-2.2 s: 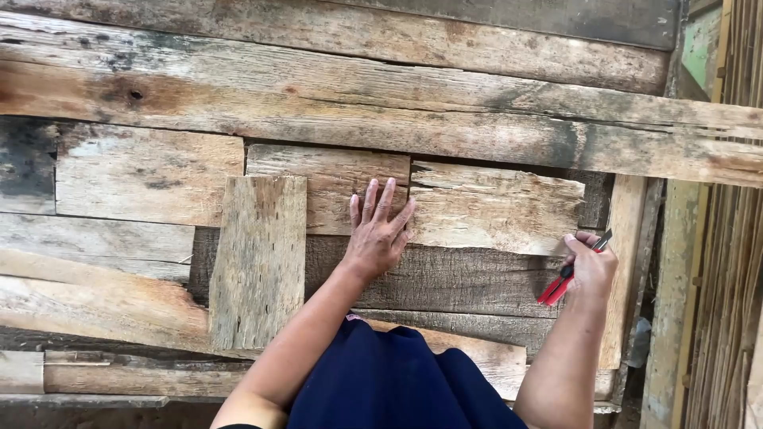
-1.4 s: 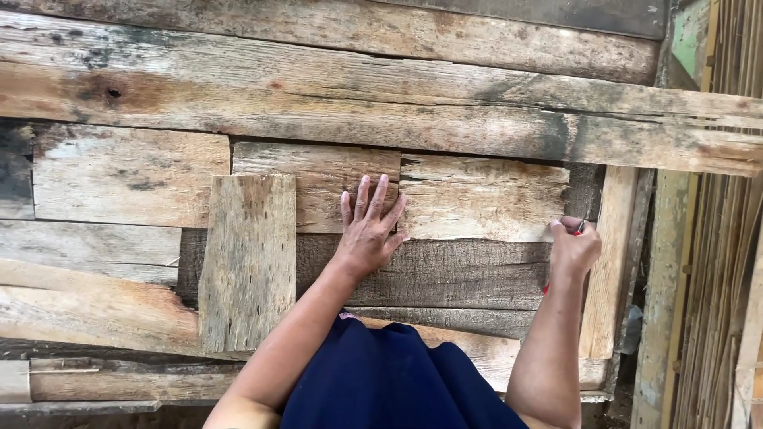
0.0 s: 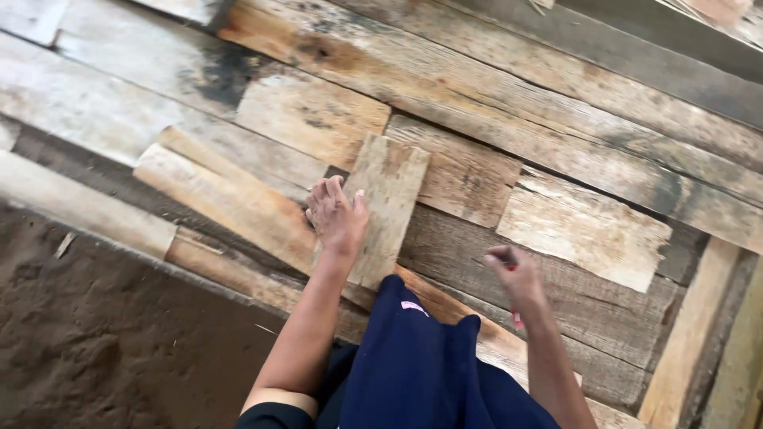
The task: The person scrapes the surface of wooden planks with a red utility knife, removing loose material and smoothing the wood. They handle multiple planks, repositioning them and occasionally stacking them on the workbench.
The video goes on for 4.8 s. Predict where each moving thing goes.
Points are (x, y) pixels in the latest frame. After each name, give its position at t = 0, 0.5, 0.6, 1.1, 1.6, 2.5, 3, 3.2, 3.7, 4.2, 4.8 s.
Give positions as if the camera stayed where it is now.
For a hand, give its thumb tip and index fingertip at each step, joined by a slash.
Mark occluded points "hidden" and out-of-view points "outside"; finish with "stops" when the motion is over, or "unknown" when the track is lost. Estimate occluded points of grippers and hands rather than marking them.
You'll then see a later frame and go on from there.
red utility knife: (513, 286) (450, 288) (459, 293) (558, 280) (518, 296) (459, 303) (464, 272) (456, 270) (488, 319) (468, 303) (463, 289)
short gray-tan pitted veneer piece: (379, 209) (369, 192) (363, 168) (447, 231) (460, 198) (391, 225) (389, 229) (385, 227) (384, 226) (399, 224) (390, 238)
long curled veneer strip: (370, 286) (370, 286) (370, 286) (370, 286) (354, 274) (336, 291) stops
left hand: (360, 196)/(342, 182) (340, 197)/(342, 188) (333, 193)/(331, 183) (400, 215)/(412, 179) (357, 256)/(356, 249) (306, 211)/(315, 203) (316, 206)/(323, 184) (315, 205)/(323, 183) (321, 208)/(326, 184) (311, 192)/(324, 181) (302, 201)/(315, 181)
right hand: (487, 260)/(487, 253) (417, 252)/(428, 234) (434, 248)/(449, 235) (528, 251)/(527, 240) (517, 255)/(528, 252) (447, 262)/(455, 258) (446, 279)/(451, 280) (440, 275)/(446, 282) (435, 264)/(446, 272) (464, 261)/(470, 256) (456, 254)/(469, 253)

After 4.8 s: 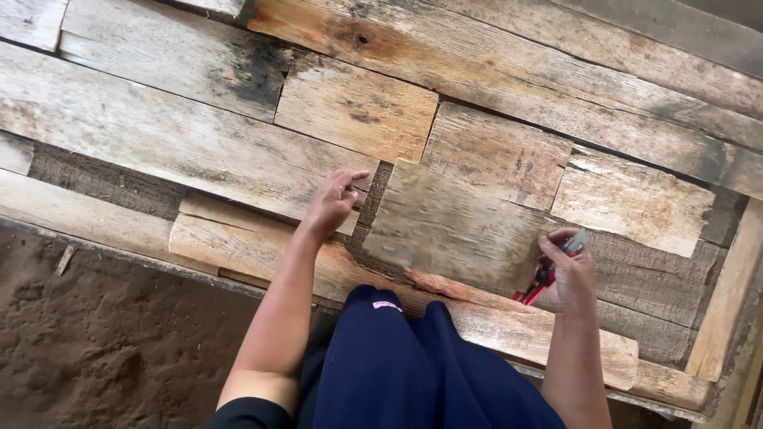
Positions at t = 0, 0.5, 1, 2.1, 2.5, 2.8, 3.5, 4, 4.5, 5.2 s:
red utility knife: (545, 274) (520, 259) (517, 252) (516, 255) (517, 229) (518, 248) (520, 287) (521, 315) (551, 334) (508, 339)
short gray-tan pitted veneer piece: (455, 229) (443, 217) (437, 214) (438, 213) (439, 212) (437, 214) (437, 213) (418, 211) stops
long curled veneer strip: (399, 287) (399, 287) (399, 287) (399, 287) (399, 287) (399, 287) (399, 287) (403, 289) (410, 299) (468, 258)
left hand: (359, 200)/(372, 178) (372, 210)/(378, 182) (371, 206)/(379, 183) (374, 204)/(377, 180) (374, 205)/(377, 180) (419, 224)/(418, 194) (420, 226)/(418, 189) (414, 289)/(401, 260) (414, 299)/(397, 297) (470, 246)/(455, 250)
right hand: (533, 240)/(547, 238) (510, 222)/(520, 220) (504, 230)/(507, 226) (506, 231)/(509, 219) (513, 229)/(512, 215) (453, 250)/(463, 210) (448, 255)/(458, 207) (462, 307)/(460, 283) (477, 313)/(477, 295) (492, 303)/(488, 294)

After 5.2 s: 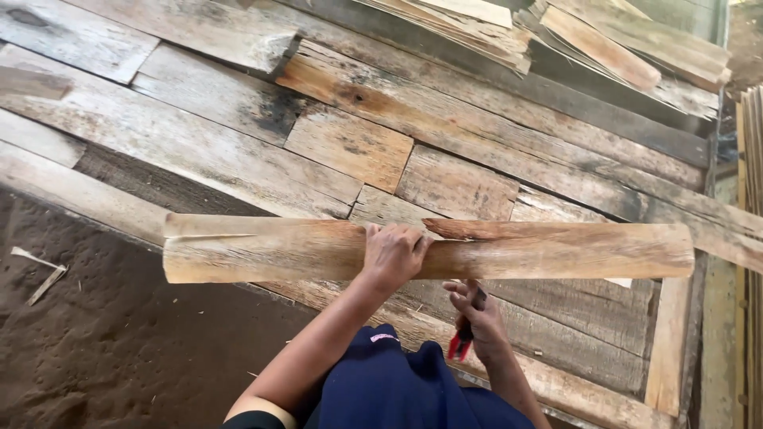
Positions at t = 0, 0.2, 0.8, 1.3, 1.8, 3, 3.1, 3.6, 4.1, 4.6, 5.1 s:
red utility knife: (465, 331) (455, 312) (421, 258) (405, 247) (399, 233) (426, 212) (423, 207) (417, 202) (428, 229) (454, 223) (435, 211)
long curled veneer strip: (429, 250) (447, 248) (395, 198) (389, 181) (374, 123) (404, 149) (400, 146) (386, 143) (383, 149) stops
left hand: (430, 238)/(420, 246) (425, 239)/(419, 244) (314, 227)/(325, 172) (293, 209)/(316, 153) (286, 163)/(311, 108) (317, 163)/(317, 121) (317, 162)/(322, 111) (317, 152)/(323, 114) (314, 151)/(319, 124) (303, 174)/(313, 148) (299, 172)/(310, 147)
right hand: (450, 296)/(448, 291) (465, 273)/(465, 277) (446, 226)/(449, 229) (428, 217)/(436, 220) (406, 202)/(408, 195) (453, 189)/(454, 192) (448, 184)/(449, 185) (439, 176)/(441, 181) (448, 201)/(447, 205) (452, 206)/(443, 209) (434, 199)/(424, 198)

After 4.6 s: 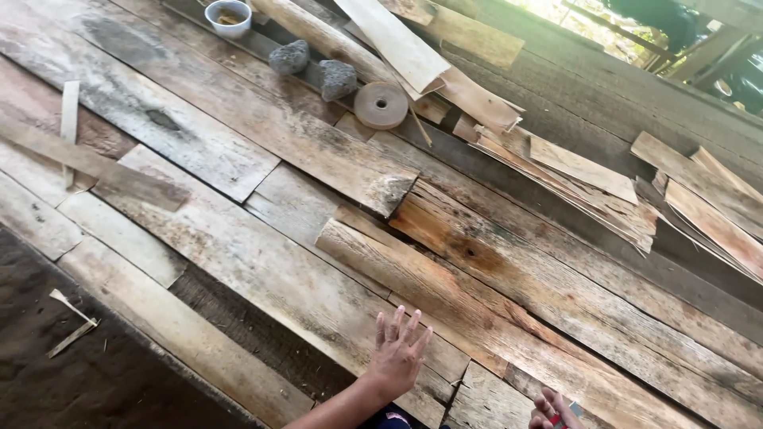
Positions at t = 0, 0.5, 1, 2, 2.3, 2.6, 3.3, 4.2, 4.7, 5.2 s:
red utility knife: (560, 417) (537, 394) (526, 419) (528, 324) (553, 323) (550, 340) (589, 221) (585, 204) (592, 193) (570, 207)
long curled veneer strip: (501, 334) (501, 334) (501, 334) (514, 319) (519, 275) (570, 271) (611, 168) stops
left hand: (420, 361)/(432, 327) (416, 358)/(429, 324) (424, 341)/(423, 321) (467, 333)/(466, 309) (482, 285)/(488, 294) (498, 263)/(496, 276) (549, 270)/(550, 266) (516, 258)/(523, 248) stops
right hand: (559, 394)/(545, 392) (537, 379)/(523, 373) (538, 379)/(541, 377) (520, 333)/(529, 336) (540, 313)/(547, 319) (581, 308)/(562, 303) (599, 187)/(600, 191) (555, 182)/(559, 167) (561, 171)/(564, 162) (538, 180)/(552, 168)

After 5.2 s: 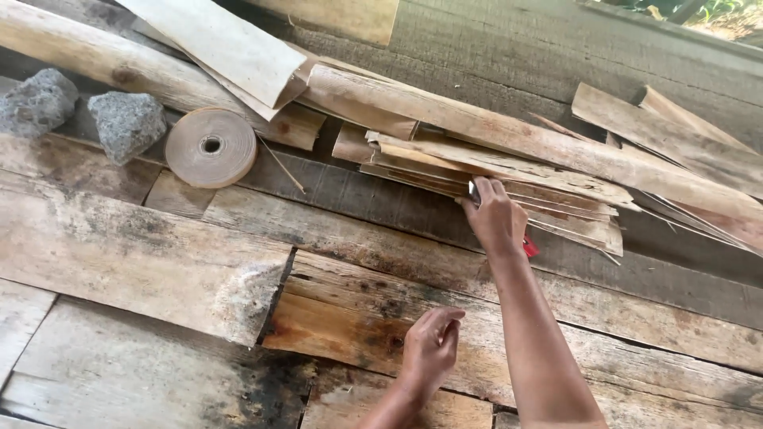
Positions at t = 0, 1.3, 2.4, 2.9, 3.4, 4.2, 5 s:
red utility knife: (510, 231) (517, 209) outside outside outside (574, 428) outside
orange-tan veneer piece: (441, 162) (454, 154) (455, 307) outside outside (482, 357) (430, 301)
short whitish veneer piece: hidden hidden (367, 280) outside outside outside outside
tan veneer piece with gray streaks: hidden hidden hidden hidden hidden outside (418, 424)
pinkish veneer piece: (453, 179) (459, 165) (394, 348) outside outside outside outside
left hand: (455, 329)/(464, 317) (453, 326)/(460, 315) outside/(420, 369) outside outside outside outside
right hand: (462, 200)/(476, 179) (487, 164)/(486, 165) (476, 386)/(483, 375) outside outside outside/(547, 417) outside

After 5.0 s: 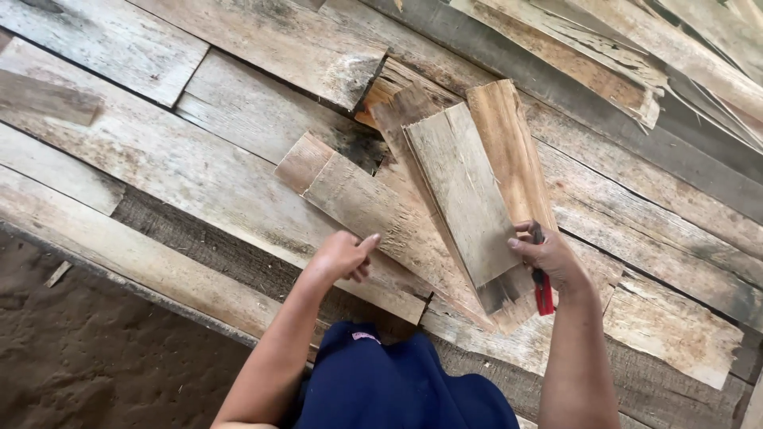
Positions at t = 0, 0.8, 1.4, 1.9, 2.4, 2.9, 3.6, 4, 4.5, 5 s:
red utility knife: (540, 274) (524, 303) (547, 287) (569, 273) (438, 369) (422, 230) (344, 183) (349, 186) (341, 185) (338, 186)
short whitish veneer piece: (463, 193) (517, 144) stops
tan veneer piece with gray streaks: (447, 220) (435, 246) (452, 231) (522, 223) (524, 216) stops
brown veneer piece with dark stain: (423, 197) (402, 249) (403, 225) (415, 257) (411, 257) (400, 248) (389, 237) (393, 246) (386, 239) (383, 242)
left hand: (384, 234)/(374, 259) (385, 227)/(390, 230) (415, 234)/(417, 242) (384, 249)/(384, 248) (368, 256)/(356, 245) (391, 263)/(357, 223) (387, 254)/(356, 215) stops
right hand: (506, 245)/(515, 231) (474, 270)/(477, 256) (440, 287)/(454, 248) (545, 243)/(550, 228) (417, 349)/(404, 347) (411, 242)/(422, 241) (342, 196)/(355, 187) (345, 195)/(357, 185) (343, 197)/(351, 188) (339, 201)/(345, 193)

